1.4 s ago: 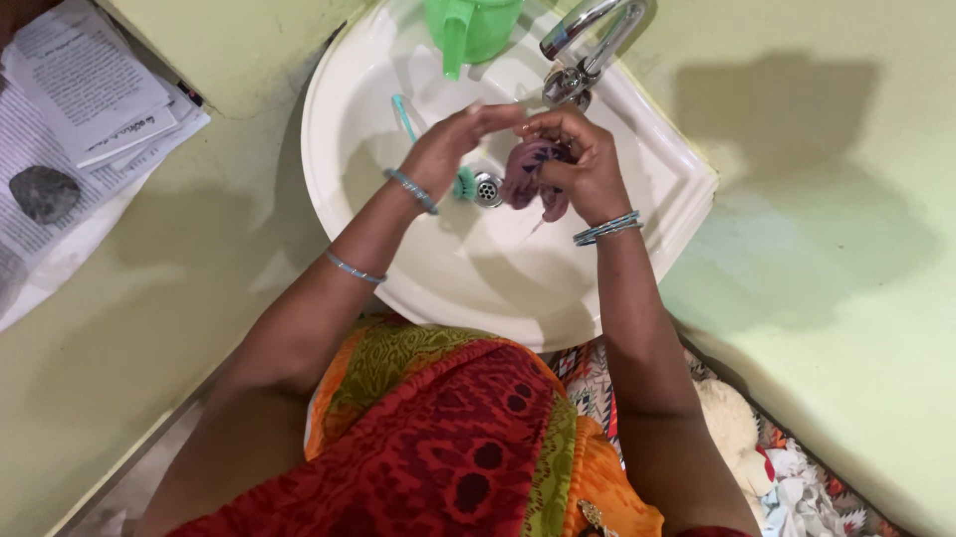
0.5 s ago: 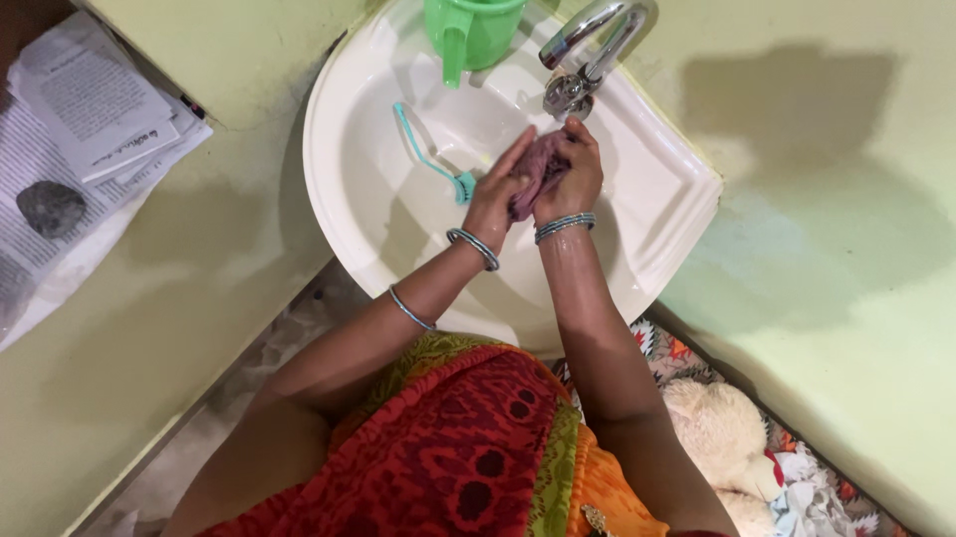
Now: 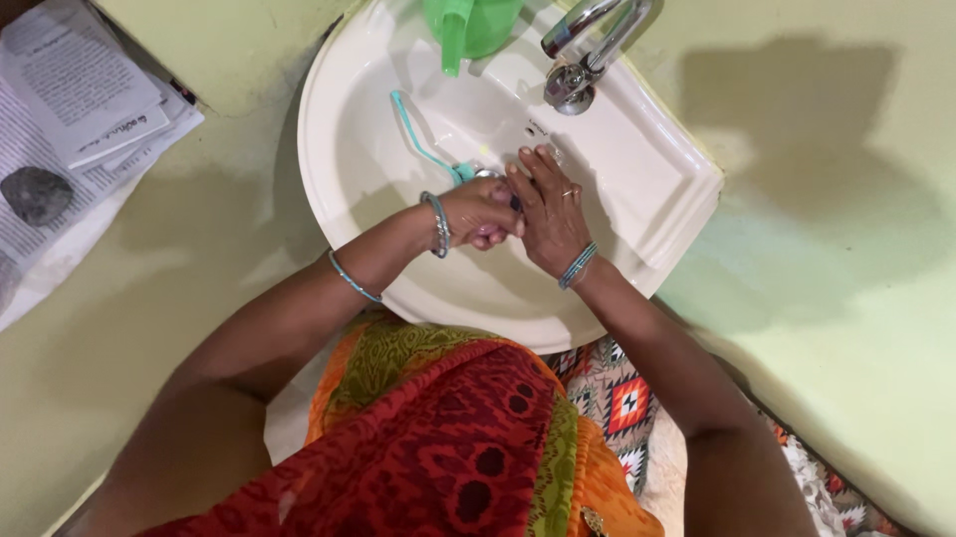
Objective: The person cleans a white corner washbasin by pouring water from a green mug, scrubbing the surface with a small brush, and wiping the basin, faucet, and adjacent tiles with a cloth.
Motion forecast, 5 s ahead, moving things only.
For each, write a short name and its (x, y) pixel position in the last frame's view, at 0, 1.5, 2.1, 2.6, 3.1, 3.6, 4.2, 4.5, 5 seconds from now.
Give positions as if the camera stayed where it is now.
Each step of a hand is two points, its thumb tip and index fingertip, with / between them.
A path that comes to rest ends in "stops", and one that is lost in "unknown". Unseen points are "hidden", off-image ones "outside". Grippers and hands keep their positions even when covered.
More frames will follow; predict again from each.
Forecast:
pink cloth: (500, 221) (502, 270) hidden hidden hidden (548, 211) (487, 160) (509, 157) (642, 140)
left hand: (521, 219)/(516, 209) (534, 270)/(518, 265) (519, 231)/(514, 220) (525, 236)/(533, 209) (539, 217)/(538, 201) (512, 214)/(517, 197) (500, 183)/(477, 185) (522, 154)/(523, 183) (500, 160)/(498, 172)
right hand: (528, 212)/(513, 162) (522, 236)/(521, 216) (528, 233)/(536, 217) (516, 243)/(518, 241) (519, 241)/(534, 241) (555, 231)/(570, 193) (563, 185)/(631, 142) (540, 174)/(529, 151) (648, 130)/(646, 125)

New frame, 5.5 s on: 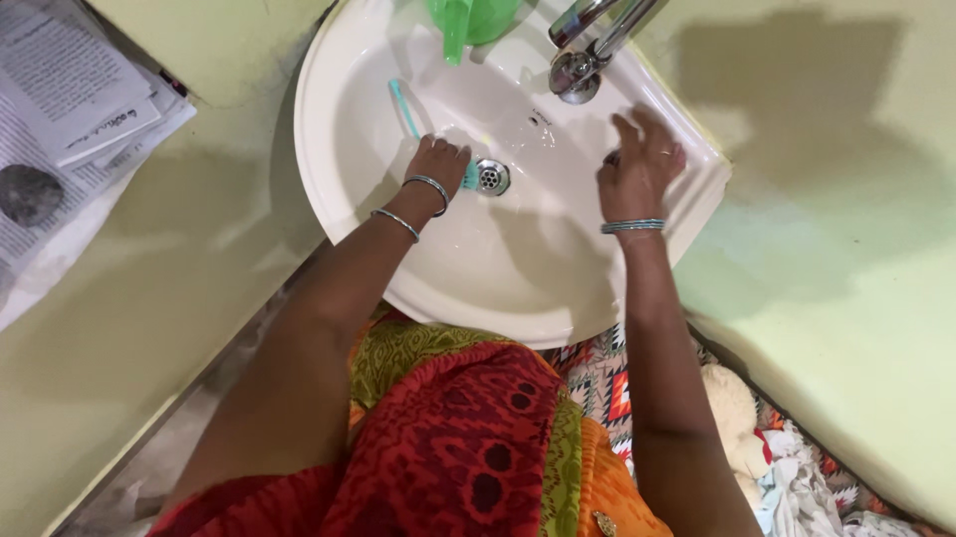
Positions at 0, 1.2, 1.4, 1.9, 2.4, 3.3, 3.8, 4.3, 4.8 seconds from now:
small teal brush: (418, 137) (453, 177) (480, 180) (471, 151) (463, 123) (518, 121) (497, 115) (512, 118) (533, 122)
chrome tap handle: (571, 76) (571, 76) (571, 76) (571, 76) (571, 76) (547, 53) (557, 67) stops
left hand: (454, 166)/(466, 145) (491, 139)/(487, 111) (503, 133)/(484, 118) (516, 109)/(510, 87) (427, 112)/(427, 97) (518, 134)/(523, 121) (506, 104)/(509, 104) (502, 120)/(499, 119) outside/(421, 3)
right hand: (612, 168)/(618, 119) (503, 98)/(486, 98) (507, 88)/(493, 91) (498, 75)/(491, 73) (504, 141)/(497, 113) (532, 41)/(540, 42) (573, 44)/(578, 38) (504, 101)/(512, 87) (548, 131)/(543, 112)

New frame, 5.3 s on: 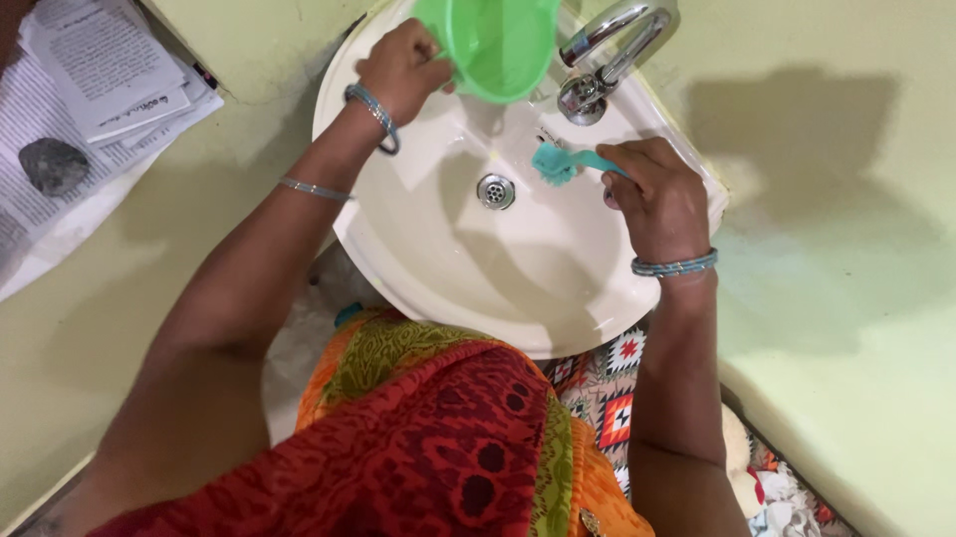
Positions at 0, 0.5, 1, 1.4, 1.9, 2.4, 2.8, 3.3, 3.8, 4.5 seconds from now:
small teal brush: (580, 161) (598, 155) (522, 235) (592, 216) (528, 274) (711, 333) (551, 333) (563, 357) outside (657, 505)
green plastic mug: (493, 42) (430, 68) (432, 132) (413, 100) (440, 171) (409, 274) (435, 297) (419, 331) (603, 478) (635, 475)
left hand: (446, 68)/(426, 61) (366, 115)/(379, 112) (385, 189)/(389, 192) (357, 149)/(359, 145) (401, 219)/(401, 206) (375, 236)/(377, 229) (390, 284)/(400, 280) (422, 306)/(418, 297) (521, 418)/(509, 416) (585, 497)/(582, 487)
right hand: (610, 178)/(601, 151) (645, 191)/(645, 156) (547, 268)/(537, 254) (622, 267)/(621, 250) (583, 301)/(579, 290) (722, 408)/(691, 395) (598, 352)/(590, 360) (601, 362)/(598, 369) outside/(646, 511) (614, 512)/(598, 500)

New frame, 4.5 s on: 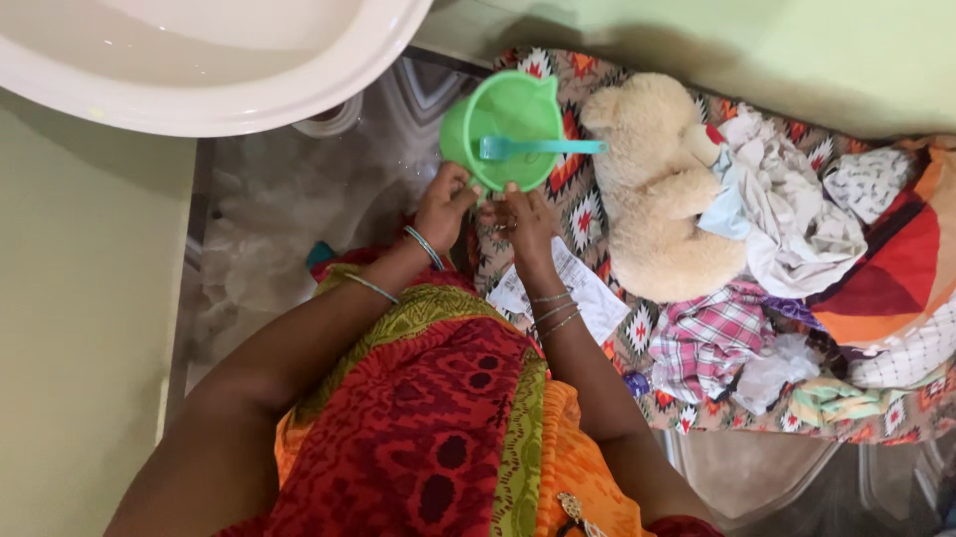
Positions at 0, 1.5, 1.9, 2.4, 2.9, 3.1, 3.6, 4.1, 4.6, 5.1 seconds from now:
small teal brush: (535, 146) (570, 124) (570, 124) (570, 124) (570, 124) (570, 124) hidden hidden hidden hidden
green plastic mug: (505, 131) (590, 114) stops
left hand: (480, 192)/(472, 185) (429, 154)/(429, 119) (294, 106)/(286, 75) outside outside outside outside outside outside outside
right hand: (515, 189)/(505, 191) (543, 37)/(545, 25) outside outside unknown

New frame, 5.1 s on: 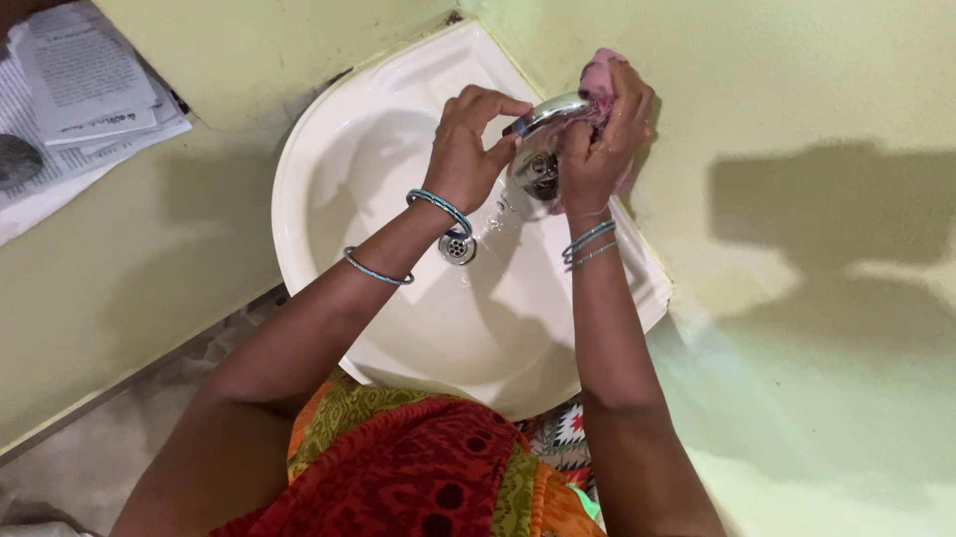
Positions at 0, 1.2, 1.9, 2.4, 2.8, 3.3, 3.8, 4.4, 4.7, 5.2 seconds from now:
pink cloth: (600, 90) (551, 148) (502, 101) (553, 211) (527, 224) (542, 222) (470, 200) (569, 253) (625, 219) (576, 229)
left hand: (512, 145)/(524, 110) (477, 176)/(475, 119) (514, 70)/(524, 64) (557, 162)/(583, 186) (530, 226)/(543, 195) (553, 222)/(552, 218) (438, 150)/(479, 167) (505, 270)/(486, 241) (591, 274)/(598, 207) (589, 300)/(579, 236)
right hand: (584, 121)/(614, 66) (553, 152)/(580, 136) (521, 221)/(528, 202) (614, 255)/(641, 235) (575, 258)/(589, 222) (560, 264)/(565, 244) (563, 283)/(582, 253) (658, 264)/(661, 254) (657, 233)/(676, 196) (605, 253)/(616, 216)

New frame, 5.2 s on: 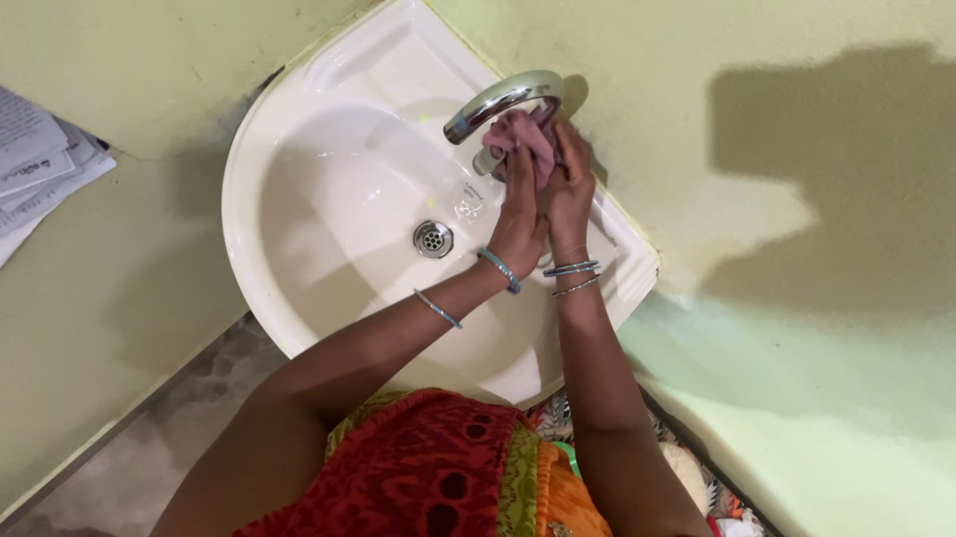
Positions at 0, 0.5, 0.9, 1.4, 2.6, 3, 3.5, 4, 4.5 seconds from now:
pink cloth: (521, 142) (519, 167) (486, 178) (458, 150) (487, 153) (473, 164) (476, 143) (485, 194) (564, 173)
left hand: (543, 213)/(519, 143) (523, 229)/(518, 166) (451, 184)/(445, 168) (453, 174)/(450, 130) (467, 121)/(474, 148) (440, 152)/(455, 155) (470, 166)/(484, 155) (441, 171)/(440, 178) (528, 286)/(538, 250)
right hand: (554, 163)/(557, 121) (540, 200)/(539, 178) (535, 197)/(536, 164) (469, 180)/(454, 142) (495, 170)/(512, 142) (500, 166)/(505, 140) (494, 156)/(492, 118) (534, 224)/(539, 199) (597, 156)/(606, 119)

